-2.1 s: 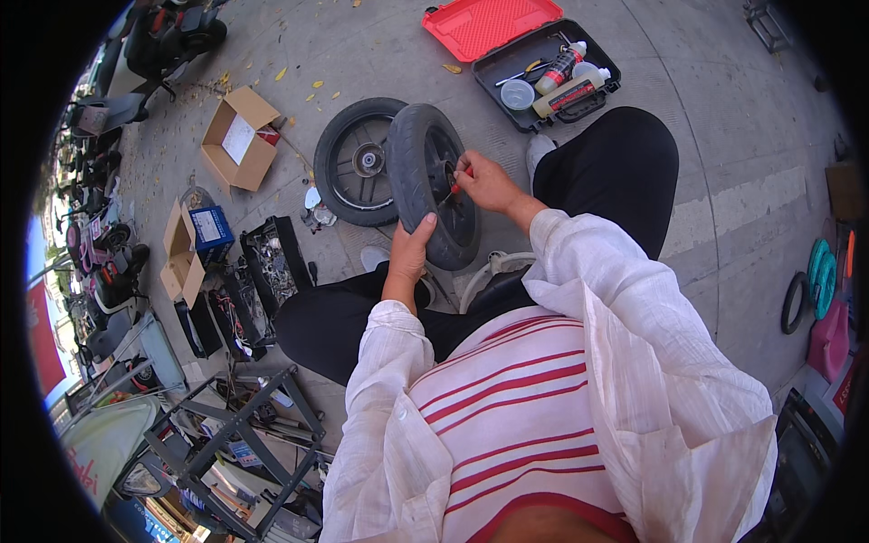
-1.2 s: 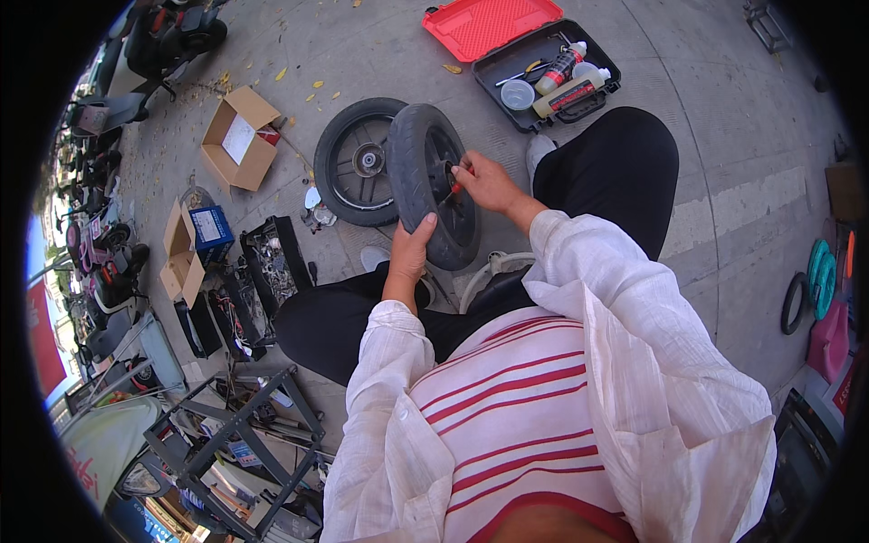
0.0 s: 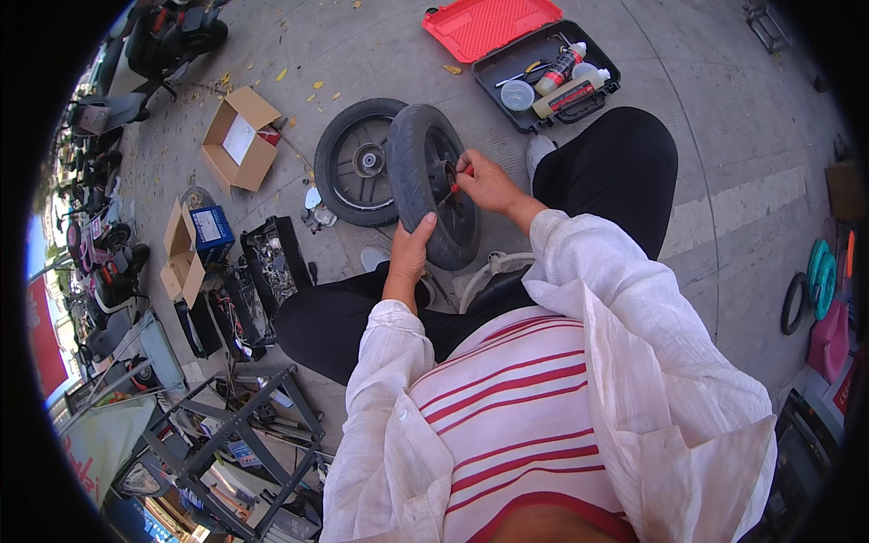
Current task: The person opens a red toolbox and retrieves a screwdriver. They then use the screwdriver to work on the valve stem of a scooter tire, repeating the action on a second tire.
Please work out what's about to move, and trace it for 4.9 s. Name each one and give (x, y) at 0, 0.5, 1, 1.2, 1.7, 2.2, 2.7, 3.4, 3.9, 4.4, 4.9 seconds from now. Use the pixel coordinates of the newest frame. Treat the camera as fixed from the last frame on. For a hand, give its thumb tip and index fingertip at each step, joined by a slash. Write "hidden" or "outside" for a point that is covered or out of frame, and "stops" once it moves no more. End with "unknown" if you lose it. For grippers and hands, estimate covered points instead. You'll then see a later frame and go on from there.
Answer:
small red-handled screwdriver: (455, 189) (454, 189) (455, 188) (454, 187) (455, 188) (454, 188) (456, 187) (465, 157) (455, 183) stops
right hand: (458, 175)/(462, 170) (459, 175)/(462, 170) (459, 176)/(462, 169) (455, 174)/(460, 171) (458, 175)/(463, 170) (458, 175)/(463, 172) (459, 173)/(465, 170) (469, 161)/(462, 165) (448, 197)/(452, 193) stops

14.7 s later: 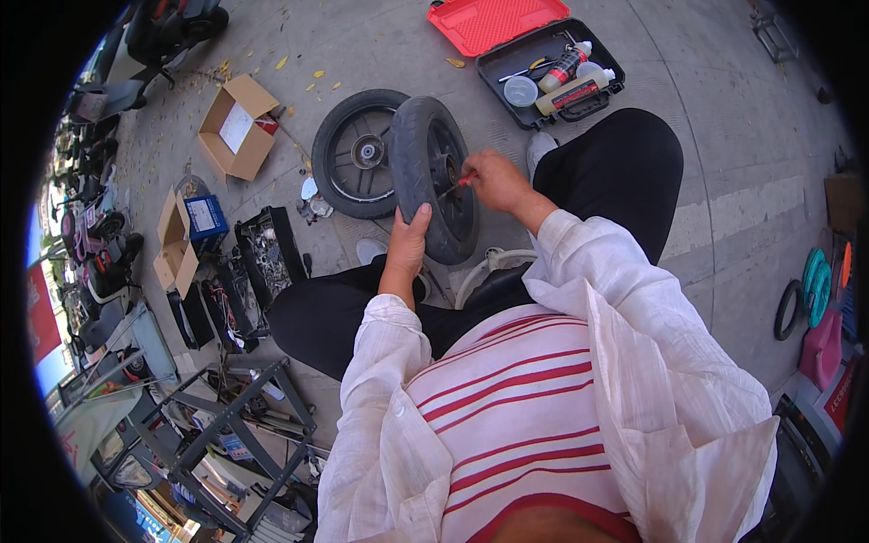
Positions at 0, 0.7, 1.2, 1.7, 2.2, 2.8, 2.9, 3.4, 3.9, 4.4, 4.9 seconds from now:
right hand: (471, 181)/(468, 176) (466, 182)/(462, 178) (457, 177)/(464, 176) stops

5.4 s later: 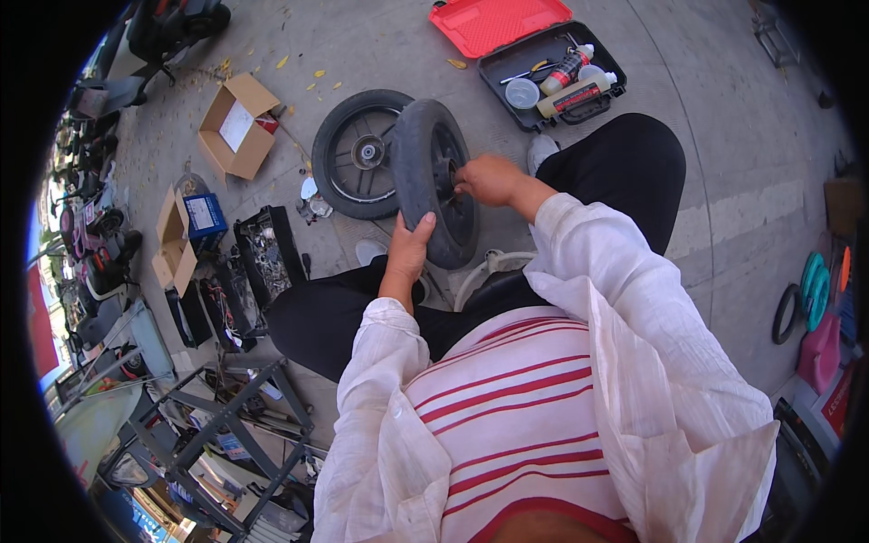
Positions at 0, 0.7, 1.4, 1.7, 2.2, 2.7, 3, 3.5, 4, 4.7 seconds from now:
small red-handled screwdriver: (458, 190) (457, 198) (456, 195) (476, 138) (540, 57) (538, 68) (466, 169) (468, 148) (472, 134) (454, 170)
left hand: (431, 213)/(423, 201) (434, 214)/(425, 200) (429, 210)/(421, 199) (428, 201)/(398, 192) (415, 181)/(376, 182) (416, 188)/(379, 183) (406, 185)/(386, 179) (426, 194)/(382, 189) (404, 188)/(376, 190) (422, 232)/(393, 201)
right hand: (463, 190)/(466, 188) (457, 198)/(467, 194) (463, 194)/(468, 187) (478, 142)/(488, 133) (528, 63)/(539, 59) (521, 77)/(531, 73) (469, 167)/(478, 164) (467, 157)/(477, 150) (467, 141)/(478, 138) (462, 192)/(446, 149)

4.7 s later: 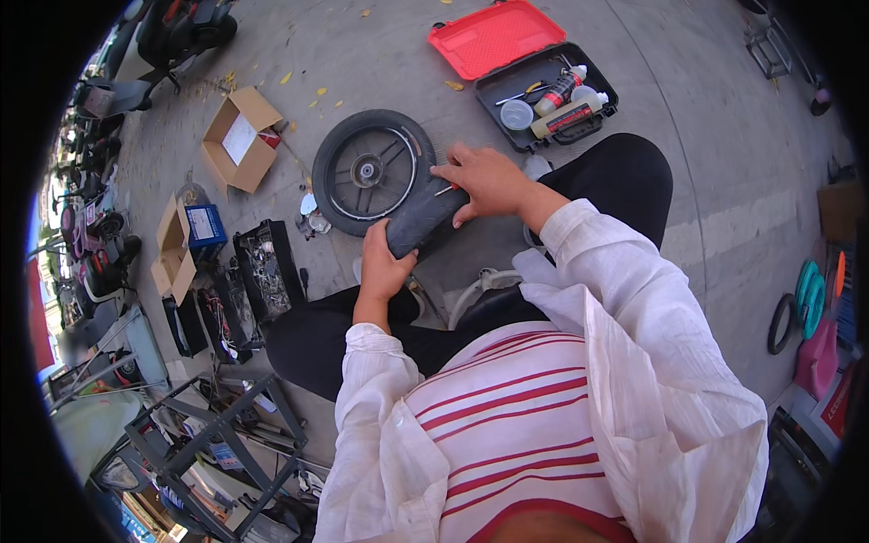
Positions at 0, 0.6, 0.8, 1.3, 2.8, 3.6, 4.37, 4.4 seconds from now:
scooter wheel with worn grey tire: (426, 214) (425, 200) (419, 199) (422, 197) (483, 170) (496, 160) (503, 153) (504, 154)
small red-handled screwdriver: (448, 189) (475, 143) (474, 139) (537, 167) (607, 198) (608, 210) stops
left hand: (417, 249)/(390, 219) (413, 212)/(374, 195) (410, 210)/(371, 192) (409, 210)/(371, 200) (458, 196)/(461, 202) (459, 176)/(438, 189) (456, 145)/(444, 131) (462, 147)/(453, 132)
right hand: (456, 210)/(441, 168) (462, 160)/(476, 142) (464, 150)/(475, 145) (517, 167)/(514, 171) (607, 203)/(611, 206) (592, 175)/(595, 177) (561, 133)/(570, 135) (562, 136)/(571, 138)

